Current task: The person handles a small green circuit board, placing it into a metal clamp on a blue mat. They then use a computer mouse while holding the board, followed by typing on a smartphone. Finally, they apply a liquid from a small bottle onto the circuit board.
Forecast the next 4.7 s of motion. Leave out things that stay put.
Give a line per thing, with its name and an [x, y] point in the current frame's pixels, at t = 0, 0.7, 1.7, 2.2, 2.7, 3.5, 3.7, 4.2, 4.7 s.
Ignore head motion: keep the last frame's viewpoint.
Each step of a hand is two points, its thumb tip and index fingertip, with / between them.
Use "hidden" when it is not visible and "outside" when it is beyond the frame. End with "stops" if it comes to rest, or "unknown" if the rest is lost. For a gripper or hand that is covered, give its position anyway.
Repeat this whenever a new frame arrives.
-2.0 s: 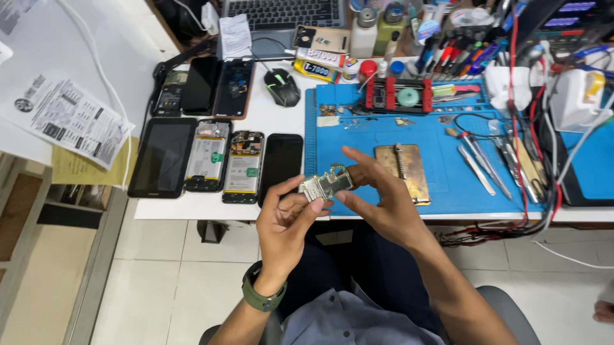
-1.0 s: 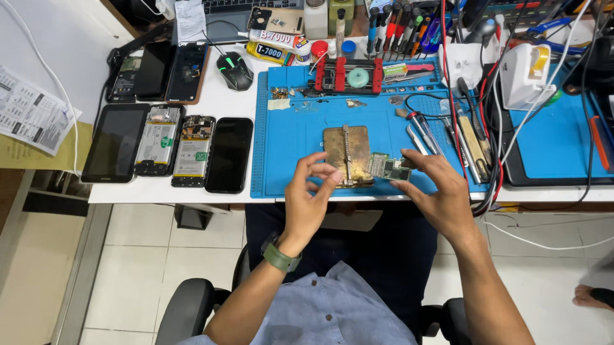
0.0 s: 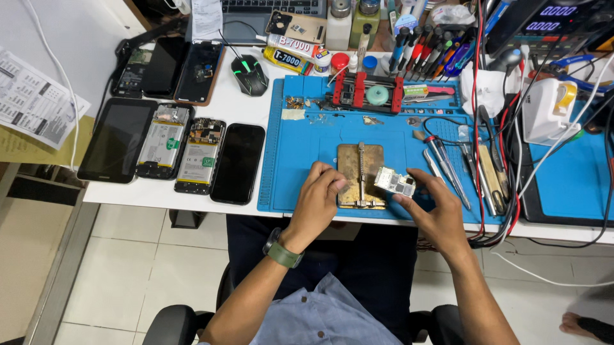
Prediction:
small green circuit board: [395, 182] [368, 196] stops
left hand: [345, 183]/[345, 184] [356, 207]/[355, 182] [351, 193]/[357, 177] [355, 189]/[359, 177] [358, 190]/[362, 181] [358, 192]/[362, 180] stops
right hand: [394, 200]/[409, 173] [372, 211]/[376, 180] [379, 203]/[382, 180] [378, 206]/[383, 182] [377, 206]/[385, 179] [376, 208]/[388, 182] [375, 208]/[387, 183] [373, 202]/[382, 175] [377, 154]/[374, 147]

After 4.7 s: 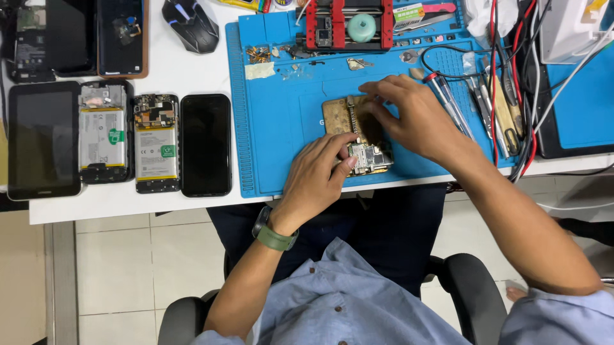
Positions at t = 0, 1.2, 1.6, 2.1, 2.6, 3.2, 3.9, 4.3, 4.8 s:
brass metal board clamp: [353, 133] [353, 134] [353, 136] [352, 146] [343, 147] [363, 133] [343, 137] stops
curved metal tweezers: [439, 114] [439, 114] [439, 114] [439, 114] [439, 114] [439, 114] [456, 119] hidden hidden
left hand: [355, 159]/[359, 137] [356, 156]/[355, 137] [358, 154]/[352, 135] [365, 162]/[335, 119] [374, 190]/[331, 105] [362, 184]/[359, 89] [348, 205]/[285, 122] [469, 186]/[457, 134] [470, 143]/[461, 102]
right hand: [370, 105]/[366, 96] [356, 109]/[343, 100] [354, 114]/[340, 105] [347, 119]/[335, 106] [350, 108]/[334, 87] [446, 121]/[449, 109] [451, 130]/[454, 117] [510, 154]/[508, 144] [466, 86]/[478, 76]

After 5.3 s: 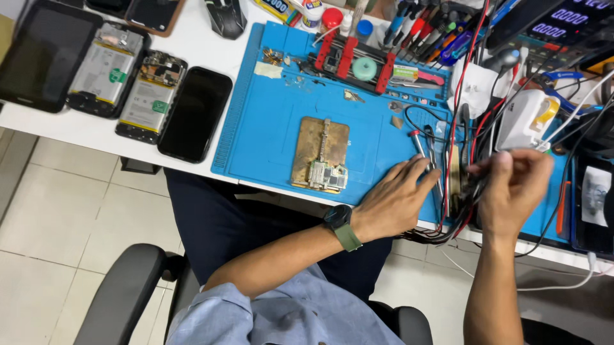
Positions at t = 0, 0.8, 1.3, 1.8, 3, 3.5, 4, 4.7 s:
curved metal tweezers: hidden [430, 195] [370, 236] hidden [390, 285] [406, 258] [404, 216] [384, 224]
small needle-tip bottle of amber liquid: hidden hidden [330, 217] [349, 233] [342, 254] [369, 226] [372, 193] [365, 190]
left hand: [411, 197]/[438, 170] [351, 20]/[350, 6] [323, 217]/[320, 180] [303, 222]/[293, 188] [276, 243]/[276, 229] unknown
right hand: [502, 151]/[511, 154] [426, 195]/[434, 183] [342, 241]/[339, 222] [355, 244]/[358, 223] [373, 269]/[359, 246] [380, 243]/[380, 221] [388, 198]/[377, 188] [368, 185]/[366, 192]

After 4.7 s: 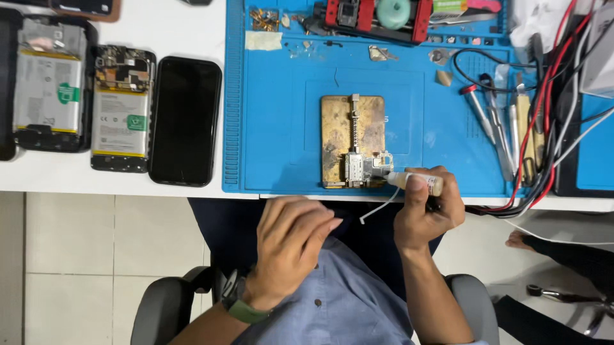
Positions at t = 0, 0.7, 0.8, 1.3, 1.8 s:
curved metal tweezers: [446, 220] [422, 234] [420, 236] [420, 238] [431, 232]
small needle-tip bottle of amber liquid: [417, 182] [412, 198] [411, 198] [411, 199] [419, 198]
left hand: [342, 221]/[333, 215] [349, 186]/[342, 166] [346, 185]/[342, 168] stops
right hand: [420, 176]/[413, 180] [412, 197]/[415, 189] [410, 199]/[417, 192] [409, 199]/[416, 190] [418, 198]/[424, 191]

